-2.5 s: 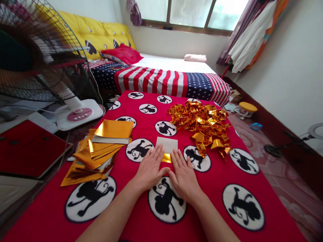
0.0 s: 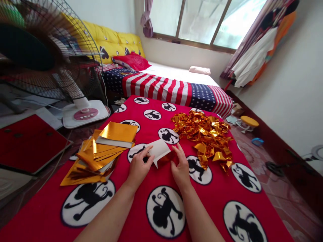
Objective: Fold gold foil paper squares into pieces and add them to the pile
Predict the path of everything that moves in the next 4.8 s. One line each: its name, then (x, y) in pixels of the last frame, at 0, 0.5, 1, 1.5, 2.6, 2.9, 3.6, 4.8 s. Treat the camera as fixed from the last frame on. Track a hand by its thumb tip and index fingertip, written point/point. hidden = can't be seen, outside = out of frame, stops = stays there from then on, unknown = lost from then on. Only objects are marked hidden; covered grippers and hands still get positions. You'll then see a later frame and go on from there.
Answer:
gold foil paper square with white back: (158, 151) (160, 154) (169, 154) (164, 172) (163, 169) (163, 169) (164, 168) (165, 167)
left hand: (152, 155)/(153, 147) (153, 155)/(156, 153) (165, 172)/(164, 157) (157, 156)/(157, 155) (161, 163)/(163, 157) (162, 164)/(164, 161) (162, 162)/(163, 162) (160, 160)/(161, 156)
right hand: (175, 162)/(172, 146) (174, 165)/(168, 163) (176, 162)/(175, 160) (182, 162)/(184, 150) (168, 168)/(168, 159) (167, 167)/(167, 160) (169, 164)/(169, 164) (173, 163)/(175, 159)

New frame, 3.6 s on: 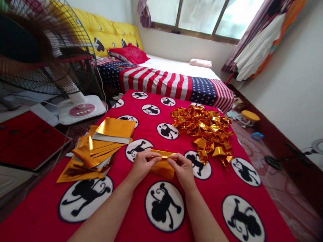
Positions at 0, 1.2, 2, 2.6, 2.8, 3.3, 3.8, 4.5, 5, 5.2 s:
left hand: (161, 158)/(162, 158) (158, 156)/(160, 152) (157, 155)/(157, 152) (157, 155)/(157, 153) (158, 156)/(158, 153) (158, 155)/(157, 153) (157, 155)/(156, 154) (157, 155)/(156, 157) (157, 154)/(153, 156) (157, 153)/(155, 152)
right hand: (168, 160)/(168, 159) (172, 158)/(174, 155) (173, 158)/(176, 154) (175, 157)/(178, 154) (176, 156)/(178, 155) (177, 156)/(178, 156) (177, 157)/(178, 157) (177, 157)/(177, 159) (175, 158)/(176, 160) (174, 158)/(175, 160)

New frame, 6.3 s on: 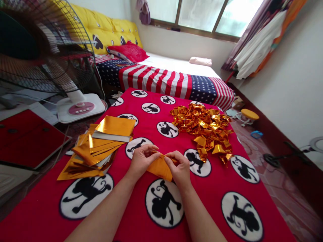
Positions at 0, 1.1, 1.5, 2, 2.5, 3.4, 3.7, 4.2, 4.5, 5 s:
gold foil paper square with white back: (160, 167) (163, 164) (163, 164) (164, 163) (161, 162) (161, 162) (162, 161) (161, 160) (160, 158) (161, 161)
left hand: (161, 154)/(158, 150) (159, 153)/(161, 155) (158, 153)/(159, 155) (157, 151)/(158, 152) (162, 151)/(161, 153) (162, 149)/(160, 150) (161, 148)/(159, 149) stops
right hand: (166, 157)/(165, 159) (165, 153)/(165, 157) (166, 153)/(167, 157) (169, 153)/(169, 156) (168, 153)/(168, 157) (167, 150)/(166, 153) (171, 150)/(169, 150) (171, 150)/(171, 149) (172, 150)/(173, 148) (167, 151)/(167, 154)

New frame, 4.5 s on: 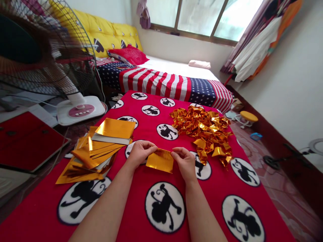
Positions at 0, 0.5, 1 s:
right hand: (172, 152)/(173, 151) (167, 154)/(167, 156) (171, 154)/(171, 158)

